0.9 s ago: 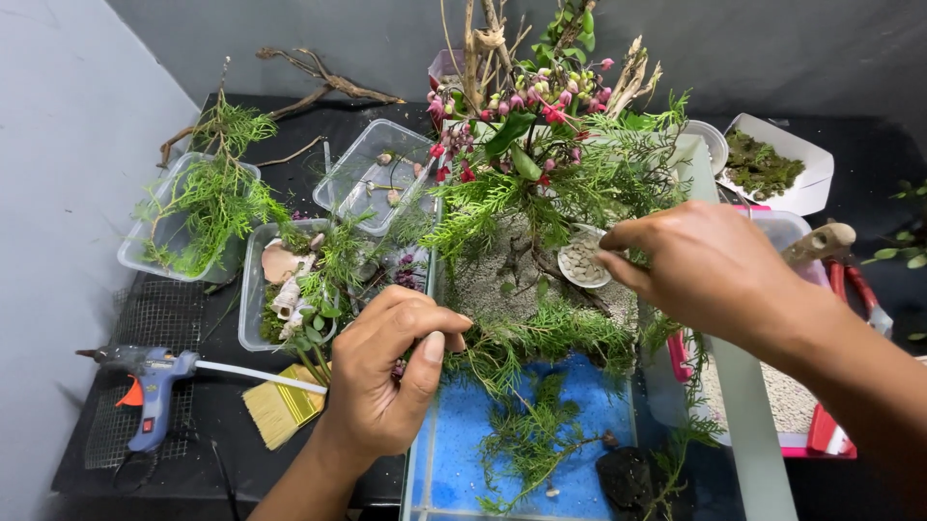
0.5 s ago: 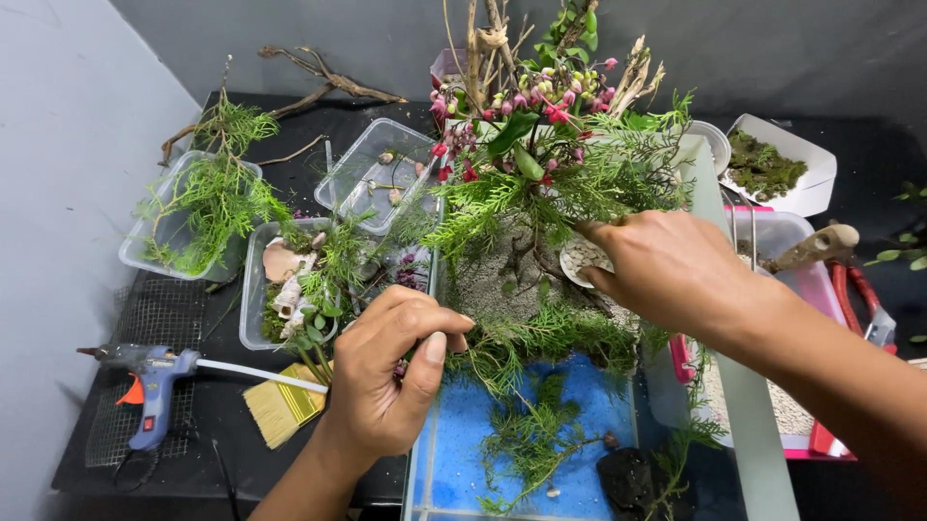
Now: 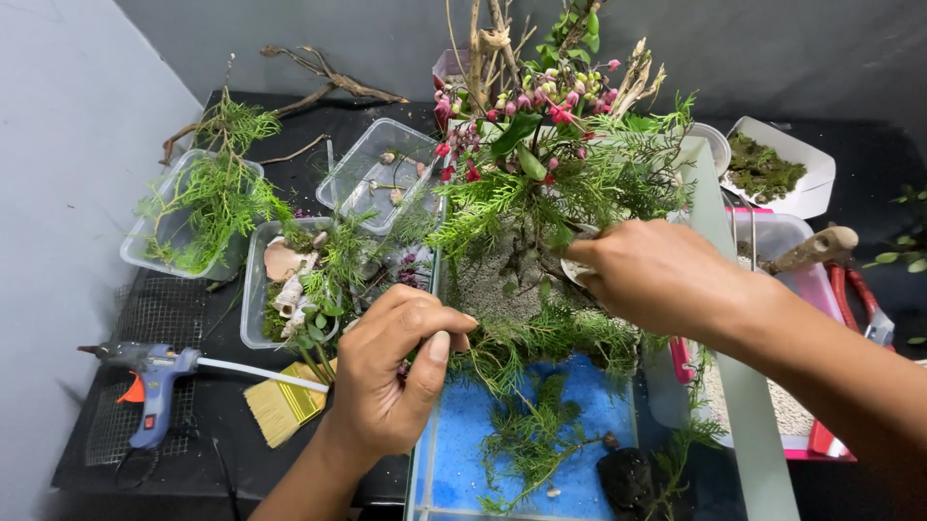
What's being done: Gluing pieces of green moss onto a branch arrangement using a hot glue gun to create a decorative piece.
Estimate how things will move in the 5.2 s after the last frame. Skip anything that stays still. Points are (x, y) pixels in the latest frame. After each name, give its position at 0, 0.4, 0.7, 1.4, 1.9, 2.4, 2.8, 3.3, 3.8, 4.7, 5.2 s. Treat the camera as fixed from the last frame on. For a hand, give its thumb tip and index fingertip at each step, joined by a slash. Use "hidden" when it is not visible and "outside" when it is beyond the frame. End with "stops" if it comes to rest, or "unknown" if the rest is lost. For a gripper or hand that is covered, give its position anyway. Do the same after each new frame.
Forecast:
left hand: (442, 338)/(472, 330) (440, 338)/(471, 331) (440, 338)/(471, 330) (440, 337)/(475, 330) (442, 338)/(475, 331) (444, 339)/(474, 330) (516, 350)/(513, 314) (531, 323)/(513, 312) (518, 303)/(503, 295) (520, 291)/(520, 280) (523, 290)/(514, 284)
right hand: (587, 269)/(571, 259) (579, 261)/(554, 254) (584, 262)/(593, 270) (563, 279)/(563, 244) (563, 285)/(597, 276) (565, 284)/(591, 273) (572, 288)/(593, 269) (595, 284)/(593, 270) (598, 274)/(607, 278) (580, 283)/(596, 274) (580, 280)/(595, 274)

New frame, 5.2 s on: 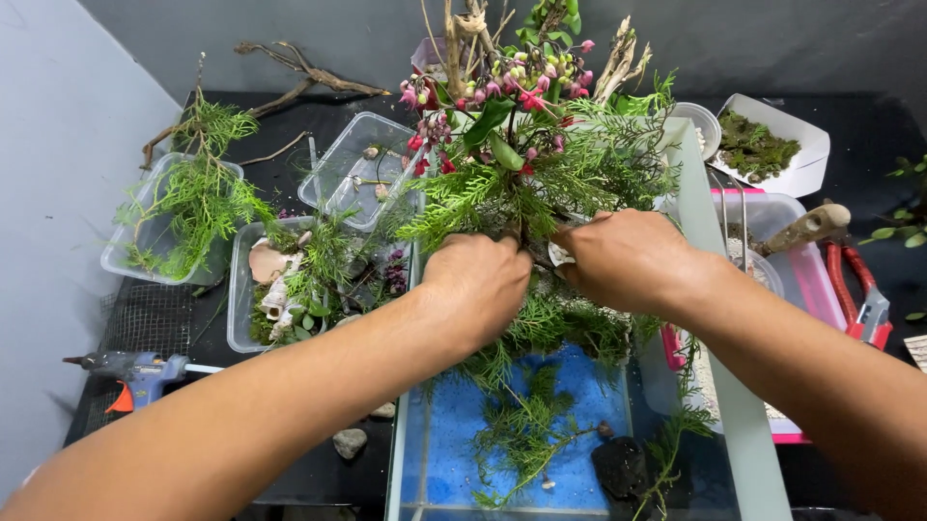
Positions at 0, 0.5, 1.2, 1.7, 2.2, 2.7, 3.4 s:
left hand: (507, 278)/(499, 273) (507, 274)/(500, 272) (508, 273)/(498, 272) (511, 271)/(498, 270) (507, 271)/(496, 270) (504, 274)/(488, 273) (536, 282)/(536, 278)
right hand: (564, 266)/(579, 259) (564, 267)/(571, 247) (567, 267)/(572, 245) (568, 266)/(570, 238) (565, 265)/(566, 237) (569, 272)/(564, 245) (587, 266)/(605, 277)

